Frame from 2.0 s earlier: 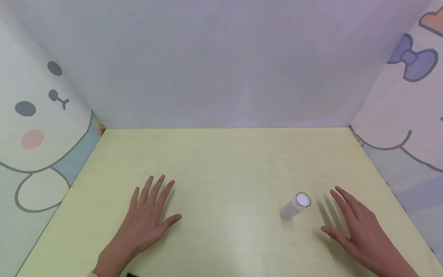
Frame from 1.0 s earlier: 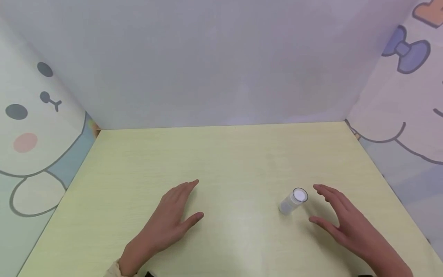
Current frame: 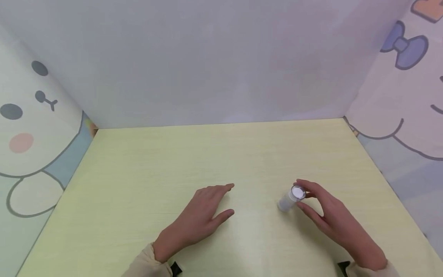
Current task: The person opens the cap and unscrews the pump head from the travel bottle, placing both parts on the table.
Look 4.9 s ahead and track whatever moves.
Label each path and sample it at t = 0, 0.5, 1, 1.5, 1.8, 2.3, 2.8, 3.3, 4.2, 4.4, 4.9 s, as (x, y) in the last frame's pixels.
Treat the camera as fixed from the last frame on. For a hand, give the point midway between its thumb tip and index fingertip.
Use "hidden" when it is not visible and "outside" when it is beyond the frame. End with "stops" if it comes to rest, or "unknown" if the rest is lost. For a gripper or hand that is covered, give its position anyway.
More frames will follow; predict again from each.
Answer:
clear travel bottle: (287, 202) (285, 201) (272, 199) (267, 197) (265, 197) (259, 197) (254, 194) (250, 191) (249, 190) (248, 189) (240, 184)
clear plastic cap: (298, 193) (297, 192) (293, 192) (293, 195) (290, 195) (285, 193) (279, 192) (277, 190) (276, 179) (275, 179) (265, 180)
white pump head: (295, 195) (294, 194) (289, 194) (286, 195) (284, 195) (279, 194) (274, 192) (271, 189) (271, 181) (269, 181) (260, 181)
left hand: (234, 200) (245, 201) (257, 201) (264, 203) (265, 203) (261, 201) (256, 198) (252, 194) (254, 194) (253, 193) (241, 188)
right hand: (301, 197) (301, 197) (296, 196) (297, 195) (296, 194) (287, 194) (268, 195) (266, 192) (274, 180) (274, 178) (265, 181)

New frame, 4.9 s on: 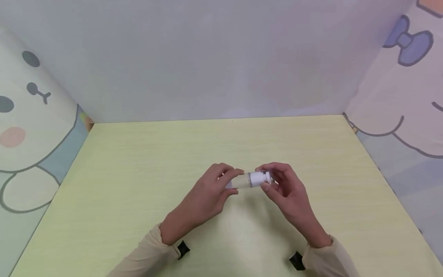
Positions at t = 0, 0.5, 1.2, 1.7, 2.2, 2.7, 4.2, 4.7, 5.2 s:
clear travel bottle: (239, 182) (238, 184) (238, 183) (234, 177) (227, 172) (223, 170) (228, 172) (232, 177) (235, 179)
clear plastic cap: (264, 178) (262, 185) (265, 185) (274, 178) (263, 169) hidden hidden hidden (239, 169)
white pump head: (260, 178) (258, 185) (259, 183) (254, 177) (249, 169) (246, 165) (249, 163) (254, 168) (257, 170)
left hand: (240, 185) (240, 187) (238, 185) (232, 179) (227, 175) (225, 173) (232, 175) (238, 180) (242, 182)
right hand: (264, 178) (250, 188) (254, 187) (268, 180) (253, 171) (236, 172) (249, 171) (252, 173) (254, 174)

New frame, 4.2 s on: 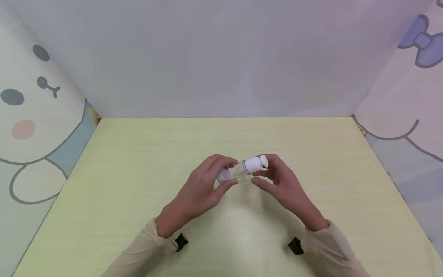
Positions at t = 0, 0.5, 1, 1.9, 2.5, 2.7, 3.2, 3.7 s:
clear travel bottle: (233, 172) (237, 177) (241, 180) (246, 187) (244, 185) (245, 185) (243, 190) (244, 190)
white pump head: (255, 164) (260, 169) (263, 172) (267, 176) (269, 177) (269, 178) (269, 183) (269, 184)
left hand: (237, 176) (244, 181) (247, 183) (252, 192) (252, 190) (252, 191) stops
right hand: (255, 172) (257, 174) (260, 175) (263, 176) (268, 179) (267, 182) (266, 188) (267, 188)

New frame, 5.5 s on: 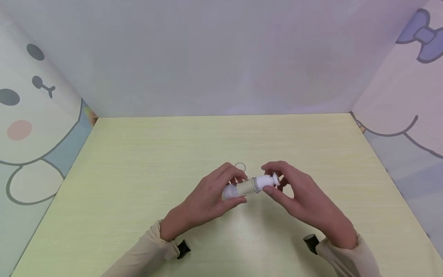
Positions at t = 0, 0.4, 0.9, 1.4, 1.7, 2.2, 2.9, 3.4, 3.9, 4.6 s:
clear travel bottle: (240, 189) (241, 189) (241, 189) (234, 186) (226, 185) (222, 185) (220, 183) (220, 177) (215, 172) (211, 174)
white pump head: (267, 182) (267, 182) (273, 183) (273, 180) (260, 189) (249, 193) (256, 183) stops
left hand: (246, 194) (247, 193) (249, 193) (240, 189) (232, 188) (228, 188) (226, 188) (224, 180) (218, 174) (213, 177)
right hand: (265, 184) (265, 190) (266, 190) (267, 188) (255, 195) (248, 198) (254, 186) (259, 184) (272, 189) (284, 195)

